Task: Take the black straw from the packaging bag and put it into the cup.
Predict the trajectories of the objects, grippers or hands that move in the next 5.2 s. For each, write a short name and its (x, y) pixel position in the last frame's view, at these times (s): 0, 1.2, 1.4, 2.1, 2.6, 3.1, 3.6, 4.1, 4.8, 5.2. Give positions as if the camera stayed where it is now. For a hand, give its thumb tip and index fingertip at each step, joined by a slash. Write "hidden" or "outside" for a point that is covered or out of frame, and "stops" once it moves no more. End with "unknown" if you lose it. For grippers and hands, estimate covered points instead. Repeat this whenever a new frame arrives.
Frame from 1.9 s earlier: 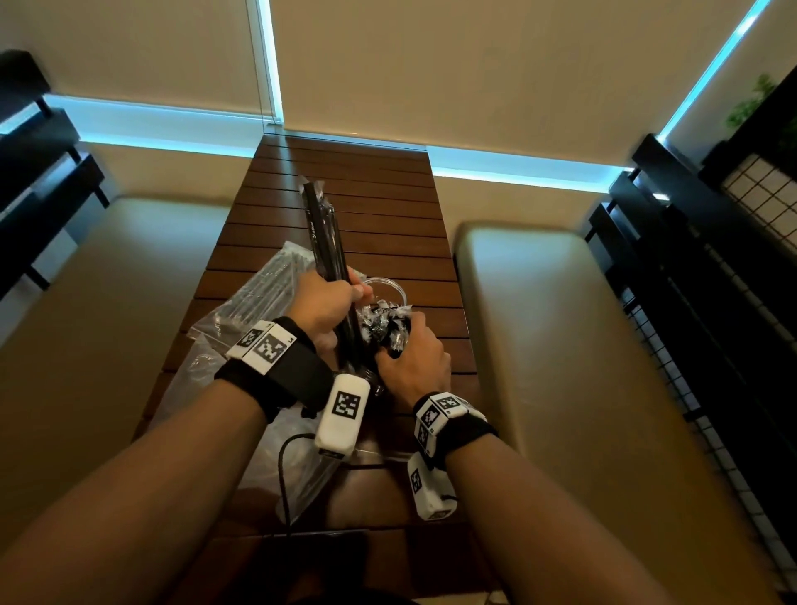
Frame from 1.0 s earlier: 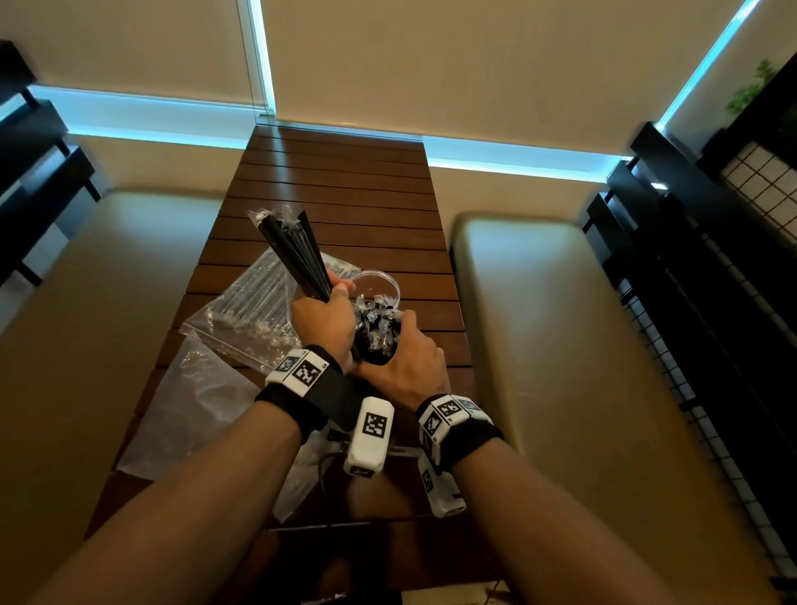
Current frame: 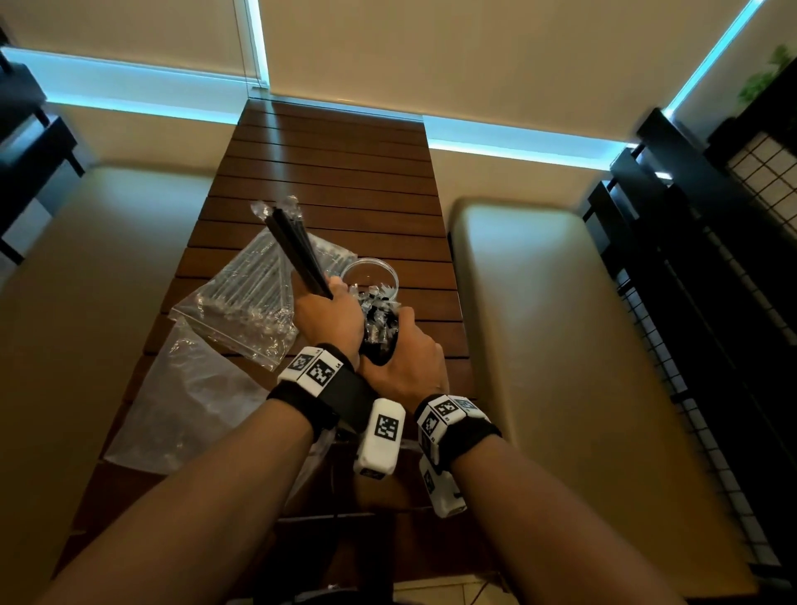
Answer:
bundle of wrapped black straws: (314, 279) (371, 316) (365, 315) hidden hidden hidden hidden hidden hidden hidden
clear cup of black straws: (377, 355) (398, 354) (394, 356) (377, 360) (386, 361) (392, 366) (365, 360) (376, 373) (388, 390) (393, 368)
left hand: (331, 277)/(318, 269) (375, 313)/(367, 305) (391, 311)/(362, 308) (418, 272)/(413, 279) (393, 309)/(390, 297) (396, 314)/(382, 284) (373, 380)/(383, 321) (385, 365)/(381, 335) (393, 392)/(391, 361) (281, 329)/(269, 325)
right hand: (351, 351)/(387, 322) (371, 353)/(395, 318) (370, 353)/(395, 319) (358, 362)/(394, 323) (357, 357)/(393, 320) (370, 357)/(396, 323) (351, 293)/(359, 286) (352, 309)/(360, 309) (371, 319)/(382, 319) (348, 294)/(360, 274)

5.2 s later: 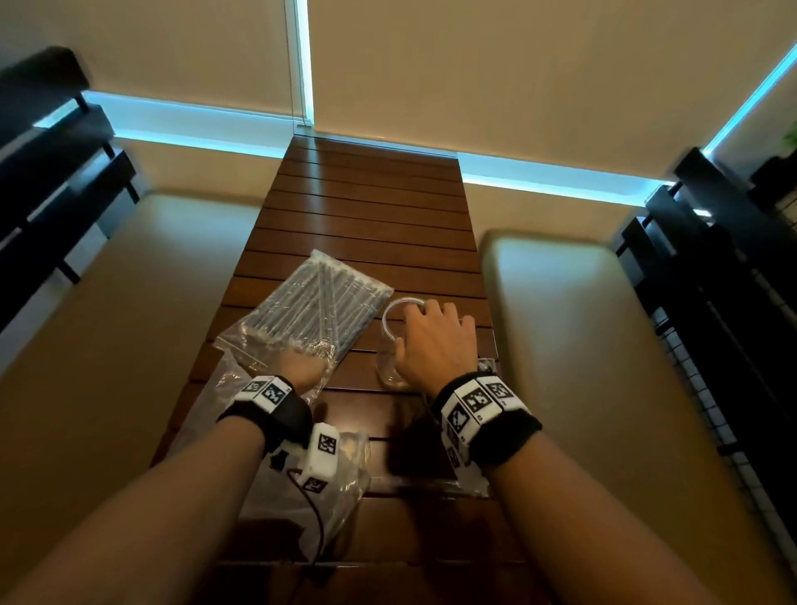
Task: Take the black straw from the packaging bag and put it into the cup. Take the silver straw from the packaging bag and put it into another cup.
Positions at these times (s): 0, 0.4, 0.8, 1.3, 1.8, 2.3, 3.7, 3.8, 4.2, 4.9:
clear cup of black straws: (433, 410) (438, 389) (442, 368) (439, 342) (453, 333) stops
clear plastic cup with leaf logo: (396, 344) (396, 344) (392, 335) (395, 385) stops
clear zip bag of silver straws: (308, 318) (308, 318) (308, 318) (308, 318) (309, 318) (319, 271) (324, 340) (330, 347) (325, 328) (300, 344)
left hand: (323, 365)/(313, 362) (368, 344)/(352, 293) (390, 362)/(383, 359) (359, 313)/(348, 311) (323, 375)/(293, 379) (312, 269)/(301, 262) (315, 308)/(312, 314) (324, 318)/(315, 315) (285, 314)/(283, 295) (271, 323)/(310, 270)
right hand: (396, 337)/(407, 317) (422, 377)/(448, 343) (445, 318)/(450, 319) (409, 271)/(429, 271) (360, 398)/(363, 364) (362, 348)/(364, 327) (319, 305)/(318, 318) (325, 305)/(321, 318) (353, 281)/(346, 286) (294, 309)/(293, 320)

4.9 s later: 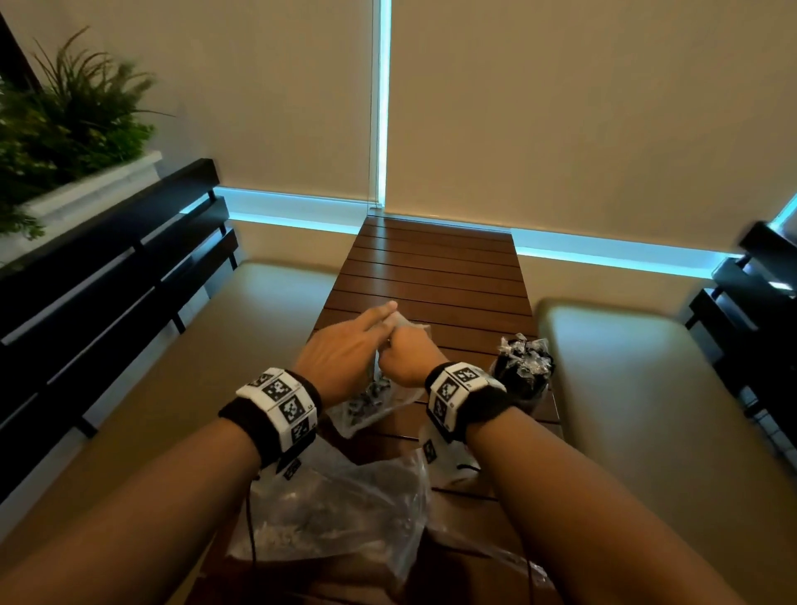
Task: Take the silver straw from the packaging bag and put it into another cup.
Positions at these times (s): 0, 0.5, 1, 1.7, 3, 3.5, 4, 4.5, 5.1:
clear zip bag of silver straws: (377, 384) (365, 432) (369, 408) (392, 421) (362, 397) (362, 397) (362, 397) (362, 397) (391, 407)
bundle of wrapped silver straws: hidden hidden hidden (459, 308) (461, 298) (516, 319) (488, 409) (491, 417) (489, 405)
left hand: (362, 360)/(395, 318) (345, 414)/(389, 375) (346, 394)/(380, 341) (393, 374)/(412, 369) (467, 317)/(457, 309) (465, 385)/(450, 348) (449, 425)/(449, 427) (450, 425)/(456, 412) (381, 352)/(391, 352)
right hand: (380, 350)/(379, 358) (346, 425)/(368, 405) (371, 391)/(376, 384) (462, 336)/(468, 328) (472, 260)/(483, 267) (535, 274)/(545, 292) (484, 389)/(489, 391) (484, 401)/(503, 403) (412, 386)/(404, 393)

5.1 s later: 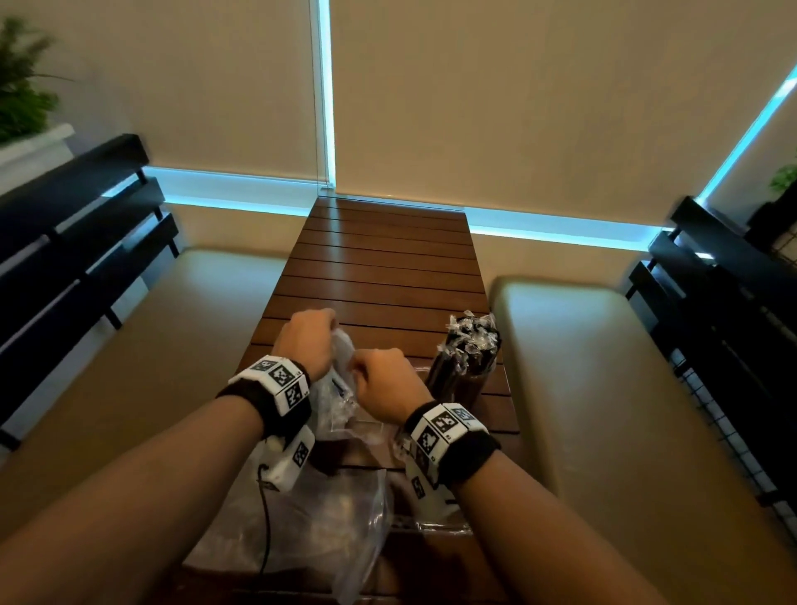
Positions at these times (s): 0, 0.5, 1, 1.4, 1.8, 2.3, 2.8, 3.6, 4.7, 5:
clear plastic cup with leaf logo: (413, 410) (407, 405) (407, 405) (407, 405) (407, 405) (407, 405) (407, 405) (407, 405) (423, 429) (419, 429)
clear zip bag of silver straws: (336, 393) (302, 377) (291, 389) (313, 382) (313, 383) (335, 388) (302, 390) stops
bundle of wrapped silver straws: hidden hidden hidden (329, 358) (336, 344) (412, 324) (370, 277) (387, 298) (426, 388) (412, 391)
left hand: (323, 337)/(333, 336) (297, 311)/(301, 303) (287, 321)/(297, 313) (315, 319)/(323, 311) (311, 309)/(316, 312) (327, 325)/(330, 331) (391, 274)/(394, 277) (389, 312)/(381, 322) (397, 410)/(394, 411) (395, 409)/(391, 406)
right hand: (356, 369)/(348, 377) (306, 387)/(322, 359) (310, 397)/(323, 394) (333, 383)/(344, 380) (341, 356)/(356, 357) (422, 323)/(444, 340) (377, 317)/(383, 325) (384, 249)/(394, 246) (434, 353)/(440, 353) (424, 364)/(428, 355)

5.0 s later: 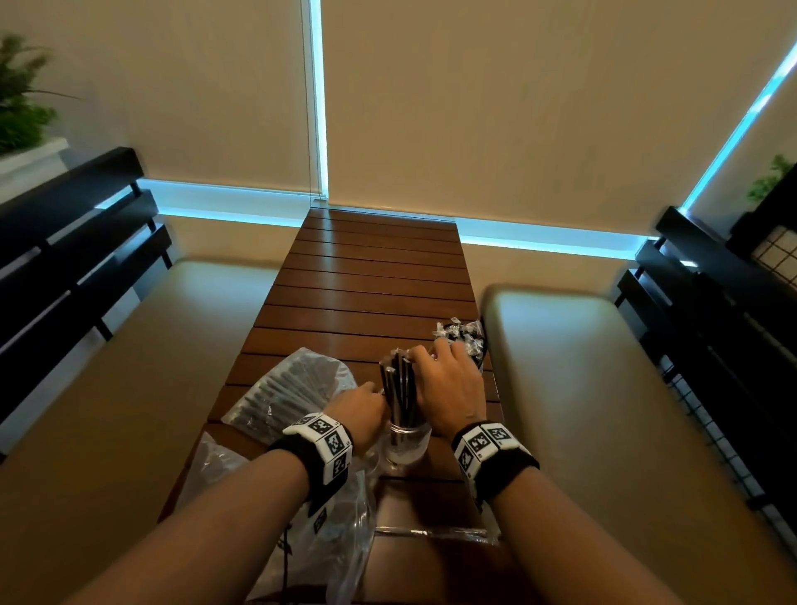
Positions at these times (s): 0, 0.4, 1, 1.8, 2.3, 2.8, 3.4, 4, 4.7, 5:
clear zip bag of silver straws: (293, 397) (293, 397) (310, 406) (284, 409) (288, 407) (306, 397) (316, 382) (302, 398) stops
bundle of wrapped silver straws: hidden hidden hidden hidden (319, 402) (337, 381) (404, 332) (346, 295) (322, 336) (313, 354)
single wrapped silver straw: hidden hidden hidden hidden hidden hidden (380, 449) (369, 463) (360, 476) (369, 494)
left hand: (384, 416)/(380, 413) (370, 396)/(378, 358) (318, 399)/(313, 401) (290, 352)/(301, 341) (297, 353)/(305, 340) (290, 340)/(301, 337) (302, 354)/(297, 362) (377, 269)/(382, 293) (363, 333)/(334, 351) (351, 350)/(322, 377)
right hand: (411, 371)/(416, 362) (410, 380)/(410, 347) (375, 368)/(376, 369) (314, 416)/(332, 397) (328, 428)/(334, 421) (354, 386)/(361, 388) (415, 341)/(423, 356) (354, 345)/(355, 314) (371, 485)/(371, 474) (383, 504)/(388, 492)

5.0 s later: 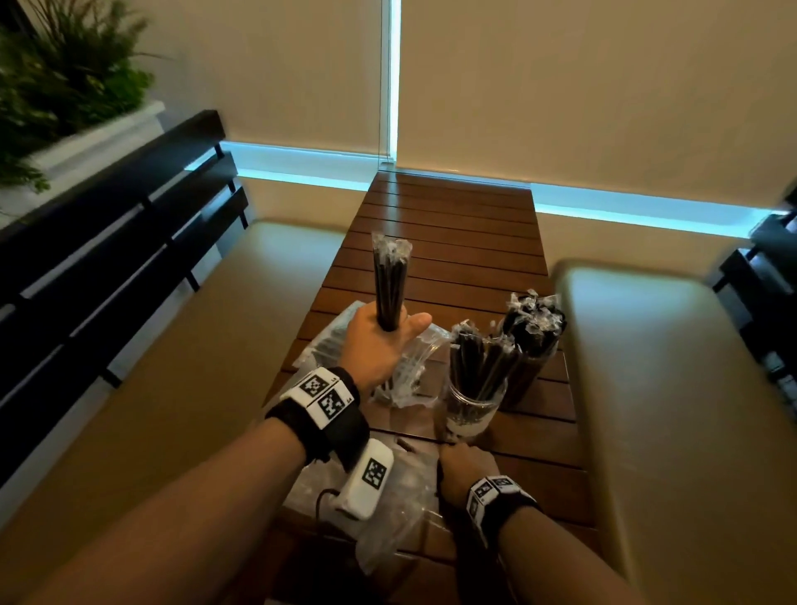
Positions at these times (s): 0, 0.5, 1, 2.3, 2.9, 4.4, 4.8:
bundle of wrapped silver straws: (389, 314) (372, 290) (379, 266) (393, 262) (439, 275) (469, 370) (469, 370)
single wrapped silver straw: (430, 457) (464, 348) (414, 294) hidden hidden hidden hidden
left hand: (426, 313)/(396, 338) (403, 272)/(392, 301) (417, 243)/(398, 263) (436, 260)/(407, 291) (472, 289)/(464, 282) (452, 387)/(445, 388) (446, 387)/(437, 390)
right hand: (442, 468)/(447, 457) (476, 362)/(475, 353) (415, 302)/(416, 295) (467, 222)/(438, 226) (420, 247)/(466, 192) (481, 357)/(505, 304) (482, 344)/(501, 301)

